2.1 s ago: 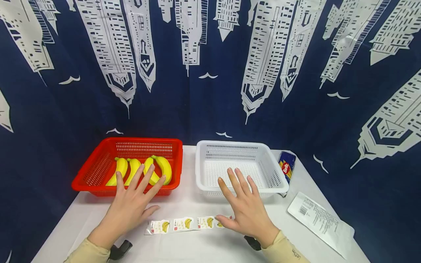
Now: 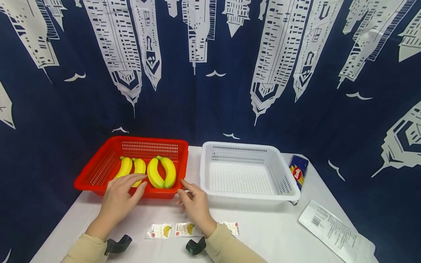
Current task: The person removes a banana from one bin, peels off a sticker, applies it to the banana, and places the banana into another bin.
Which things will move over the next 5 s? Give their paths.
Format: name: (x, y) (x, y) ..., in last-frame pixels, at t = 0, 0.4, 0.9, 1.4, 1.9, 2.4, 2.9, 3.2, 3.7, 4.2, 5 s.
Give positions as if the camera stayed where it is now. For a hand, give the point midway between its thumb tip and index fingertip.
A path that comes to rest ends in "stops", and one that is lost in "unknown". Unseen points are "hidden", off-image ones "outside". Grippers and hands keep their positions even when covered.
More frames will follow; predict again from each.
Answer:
yellow banana: (139, 171) (139, 171) (139, 171) (139, 171) (139, 171) (141, 170) (141, 170) (136, 169) (130, 165) (150, 172) (195, 231)
left hand: (151, 181) (157, 160) (160, 153) (148, 156) (146, 174) (146, 170) (147, 170) (143, 165) (139, 159) (154, 172) (191, 230)
right hand: (183, 185) (183, 185) (184, 185) (184, 185) (184, 186) (184, 186) (185, 186) (185, 186) (183, 186) (192, 194) (225, 203)

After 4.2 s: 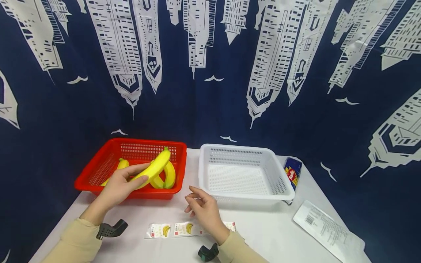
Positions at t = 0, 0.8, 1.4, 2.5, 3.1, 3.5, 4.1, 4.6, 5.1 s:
yellow banana: (151, 171) (195, 228) (192, 238) (189, 246) stops
strip of banana stickers: (191, 229) (191, 229) (191, 229) (197, 227) (201, 222) (202, 218) stops
banana label sticker: (160, 231) hidden hidden (165, 231) (171, 220) (177, 219) (197, 213) (193, 217) (192, 217)
left hand: (155, 171) (190, 228) (187, 234) (171, 221) (172, 216) (180, 215) (194, 213) (198, 222) (193, 221)
right hand: (191, 193) (223, 202) (221, 223) (219, 229) (217, 229) (207, 214) (208, 216) (201, 222) (201, 222)

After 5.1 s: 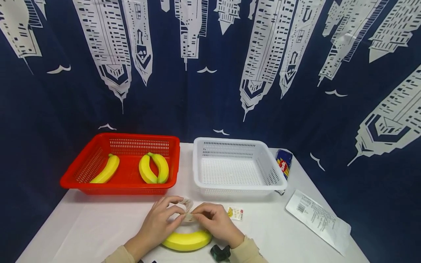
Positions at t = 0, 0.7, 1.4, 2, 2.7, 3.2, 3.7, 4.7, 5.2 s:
yellow banana: (186, 241) (186, 241) (186, 241) (187, 240) (186, 230) (186, 227) stops
strip of banana stickers: (201, 212) (208, 204) (211, 204) (223, 201) stops
banana label sticker: (187, 212) (183, 204) (184, 209) (191, 222) (192, 216) (197, 216) (190, 220) (189, 222) (187, 225)
left hand: (189, 216) (184, 211) (186, 212) (194, 235) (194, 223) (194, 216) (193, 224) (186, 218) (185, 222)
right hand: (197, 216) (212, 202) (211, 202) (196, 217) (201, 214) (201, 211) (195, 217) (200, 218) (197, 223)

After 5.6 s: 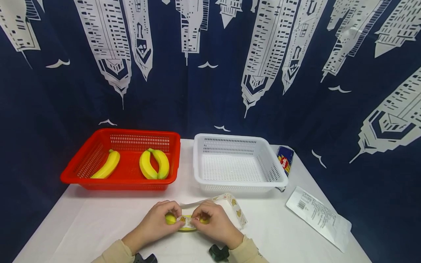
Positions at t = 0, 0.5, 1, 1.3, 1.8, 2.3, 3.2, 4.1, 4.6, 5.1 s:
left hand: (186, 221) (186, 220) (188, 220) (187, 219) stops
right hand: (197, 221) (196, 219) (195, 222) (196, 222) (199, 220) (200, 216) (204, 213) (196, 218) stops

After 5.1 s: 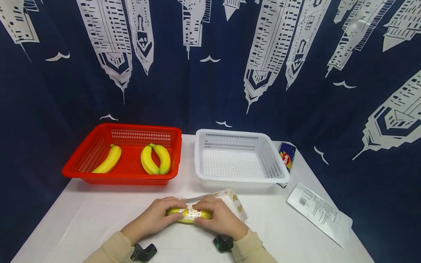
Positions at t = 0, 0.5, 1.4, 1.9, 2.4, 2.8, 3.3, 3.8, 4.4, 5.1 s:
yellow banana: (189, 216) (192, 215) (202, 223) (209, 223) (233, 183) (228, 158) (223, 158) (218, 158) (219, 154) (220, 153)
banana label sticker: (190, 214) (192, 215) (204, 222) (211, 222) (235, 183) (229, 157) (221, 156) (218, 156) (219, 153) (220, 152)
left hand: (191, 212) (191, 213) (202, 178) stops
right hand: (197, 215) (203, 215) (215, 223) (222, 224) (246, 188) (241, 160) (233, 159) (231, 160) (232, 154) (223, 162)

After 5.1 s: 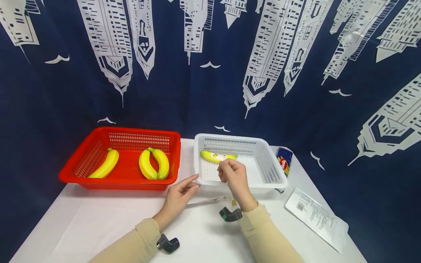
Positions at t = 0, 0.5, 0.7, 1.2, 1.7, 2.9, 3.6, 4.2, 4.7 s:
left hand: (203, 182) (203, 182) (202, 187) (151, 178) (152, 182) (127, 131) (120, 156) unknown
right hand: (223, 166) (205, 201) (204, 202) (202, 203) (185, 193) (179, 173) stops

